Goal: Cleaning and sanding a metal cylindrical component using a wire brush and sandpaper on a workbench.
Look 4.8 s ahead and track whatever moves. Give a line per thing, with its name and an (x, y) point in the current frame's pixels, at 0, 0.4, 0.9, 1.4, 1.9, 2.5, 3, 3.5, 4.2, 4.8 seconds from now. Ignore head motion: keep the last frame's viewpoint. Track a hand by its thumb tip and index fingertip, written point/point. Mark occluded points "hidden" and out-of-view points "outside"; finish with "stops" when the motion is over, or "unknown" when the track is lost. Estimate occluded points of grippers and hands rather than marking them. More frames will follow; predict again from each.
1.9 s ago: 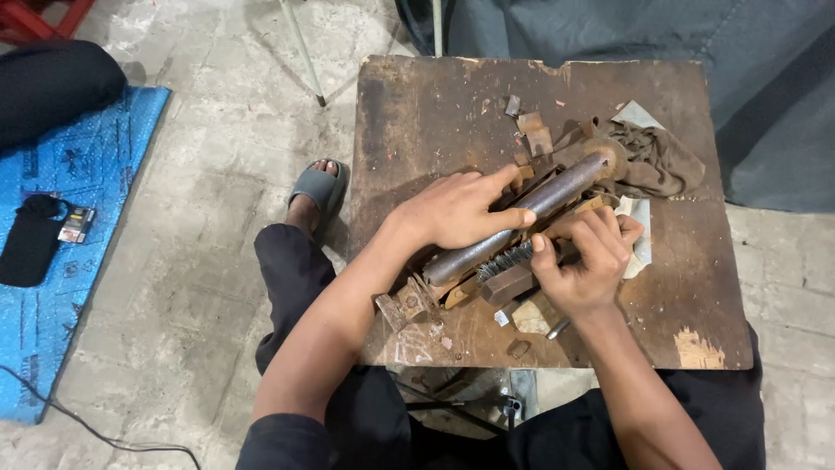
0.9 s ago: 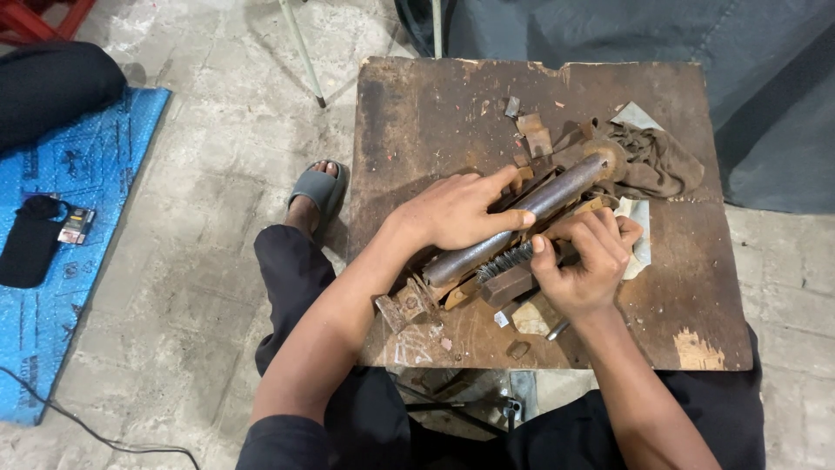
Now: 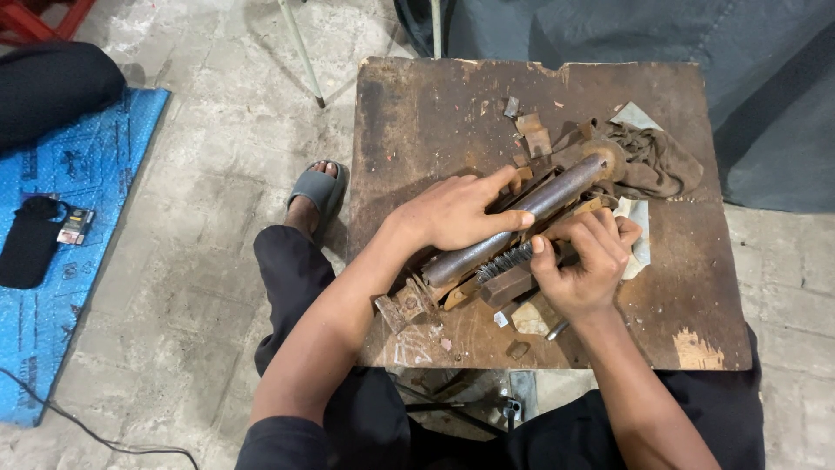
wooden-handled wire brush: (528, 272) (528, 272) (528, 273) (528, 273) (527, 273) (524, 273) (521, 275) (521, 276) (522, 276) (558, 248)
right hand: (531, 232)/(546, 244) (531, 234)/(546, 245) (533, 233)/(546, 244) (533, 234)/(545, 245) (534, 234)/(546, 245) (529, 234)/(546, 246) (524, 238)/(539, 251) (526, 239)/(540, 252) (525, 237)/(541, 252) (561, 210)/(575, 228)

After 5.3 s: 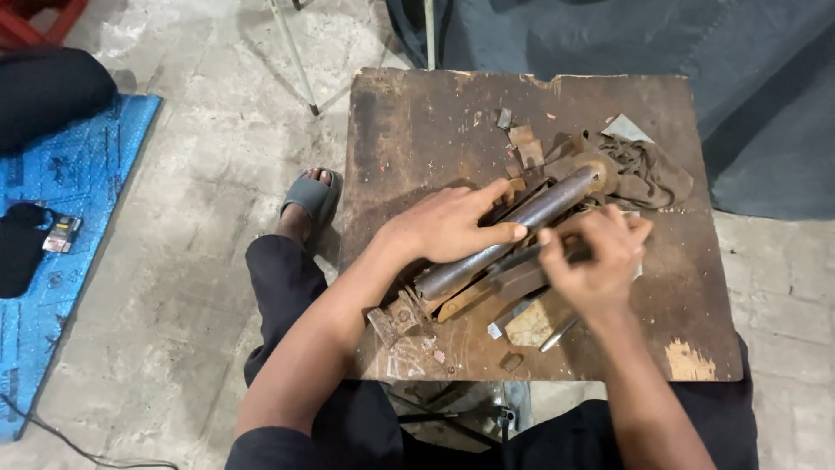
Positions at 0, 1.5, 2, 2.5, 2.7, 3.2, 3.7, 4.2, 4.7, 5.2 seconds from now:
wooden-handled wire brush: (539, 268) (489, 317) (720, 218) (640, 232) (629, 232) (642, 237) (648, 236) (660, 231) (643, 204) (622, 189)
left hand: (529, 233)/(508, 214) (529, 237)/(514, 216) (525, 231)/(498, 218) (529, 236)/(508, 220) (528, 231)/(509, 210) (528, 230)/(511, 208) (529, 231)/(506, 215) (527, 231)/(506, 213) (524, 230)/(520, 205) (528, 257)/(563, 198)
right hand: (547, 230)/(564, 243) (476, 299)/(505, 297) (767, 182)/(765, 216) (659, 194)/(668, 219) (653, 194)/(664, 214) (666, 199)/(667, 213) (672, 194)/(683, 227) (697, 192)/(664, 221) (632, 230)/(659, 196) (603, 196)/(676, 157)

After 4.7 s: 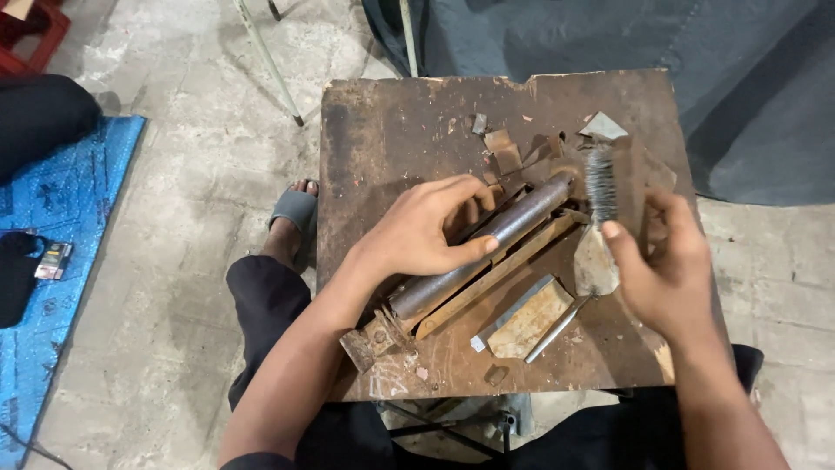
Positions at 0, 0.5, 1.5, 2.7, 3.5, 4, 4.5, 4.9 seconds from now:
wooden-handled wire brush: (618, 202) (591, 191) (615, 231) (580, 244) (646, 238) (583, 227) (606, 235) (573, 240)
left hand: (493, 240)/(488, 214) (498, 267)/(530, 204) (500, 266)/(531, 206) (499, 266)/(529, 206) (479, 249)/(507, 189) (477, 248)/(506, 190) stops
right hand: (608, 231)/(635, 193) (574, 199)/(643, 156) (605, 240)/(659, 202) (569, 269)/(601, 213) (641, 281)/(660, 235) (600, 262)/(593, 236) (627, 268)/(633, 235) (592, 273)/(593, 237)

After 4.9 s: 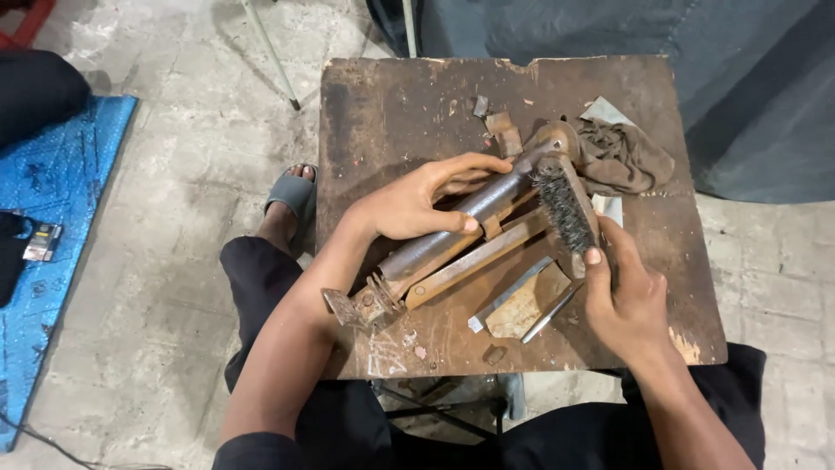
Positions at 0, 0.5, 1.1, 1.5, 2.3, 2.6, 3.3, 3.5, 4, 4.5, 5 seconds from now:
wooden-handled wire brush: (573, 219) (561, 223) (538, 245) (478, 264) (589, 167) (541, 224) (508, 247) (584, 168) (580, 168) (545, 189) (489, 238)
metal cylinder with rusty brackets: (470, 217) (475, 226) (478, 227) (478, 227) (473, 235) (479, 227) (480, 226) (483, 229) (481, 229) stops
left hand: (472, 227)/(503, 167) (486, 247)/(514, 179) (482, 195)/(516, 176) (477, 207)/(512, 183) (472, 204)/(516, 176) (471, 209)/(516, 186) (486, 202)/(521, 182) (478, 198)/(515, 182) (477, 199)/(516, 179) (480, 201)/(513, 183) (477, 209)/(515, 189)
right hand: (590, 253)/(592, 217) (584, 268)/(583, 217) (564, 256)/(555, 240) (498, 283)/(499, 258) (613, 193)/(602, 209) (570, 232)/(561, 247) (519, 270)/(527, 243) (608, 204)/(605, 208) (550, 250)/(547, 245) (568, 226)/(562, 241) (512, 259)/(513, 269)

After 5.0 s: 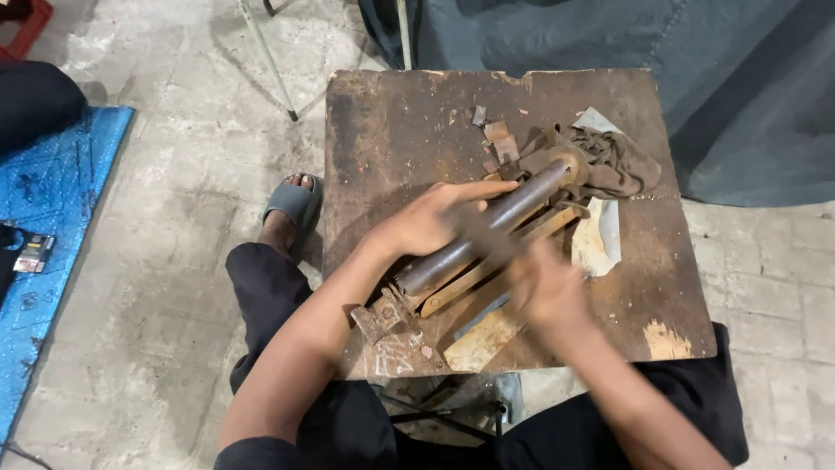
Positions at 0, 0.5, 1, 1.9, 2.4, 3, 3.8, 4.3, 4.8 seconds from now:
wooden-handled wire brush: (492, 243) (477, 246) (488, 251) (687, 166) (669, 202) (578, 233) (531, 271) (529, 267) (553, 252)
left hand: (484, 214)/(518, 195) (486, 203)/(523, 185) (487, 204)/(520, 189) (497, 235)/(519, 188) (496, 234)/(518, 188) stops
right hand: (514, 263)/(514, 273) (540, 239)/(549, 232) (510, 279)/(518, 263) (672, 197)/(694, 186) (704, 169)/(702, 174) (603, 198)/(610, 192) (547, 247)/(566, 204) (544, 243)/(566, 195) (580, 232)/(597, 195)

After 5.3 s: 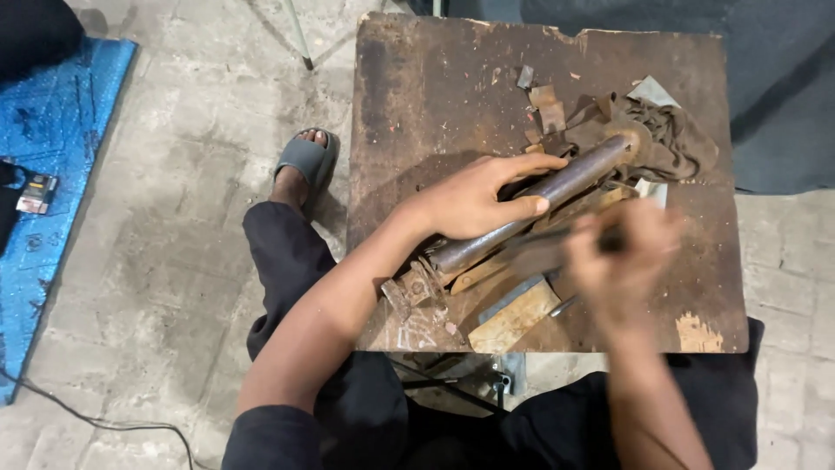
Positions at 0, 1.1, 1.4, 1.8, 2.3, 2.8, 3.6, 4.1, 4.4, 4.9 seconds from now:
wooden-handled wire brush: (555, 249) (519, 275) (485, 298) (503, 282) (492, 293) (515, 276) (498, 280) (516, 276) (536, 255) (750, 147)
right hand: (591, 222)/(602, 233) (555, 235)/(561, 243) (501, 266)/(513, 279) (543, 262)/(537, 261) (500, 261)/(521, 270) (540, 243)/(555, 247) (508, 257)/(521, 242) (537, 256)/(538, 234) (558, 222)/(585, 202) (804, 116)/(813, 141)

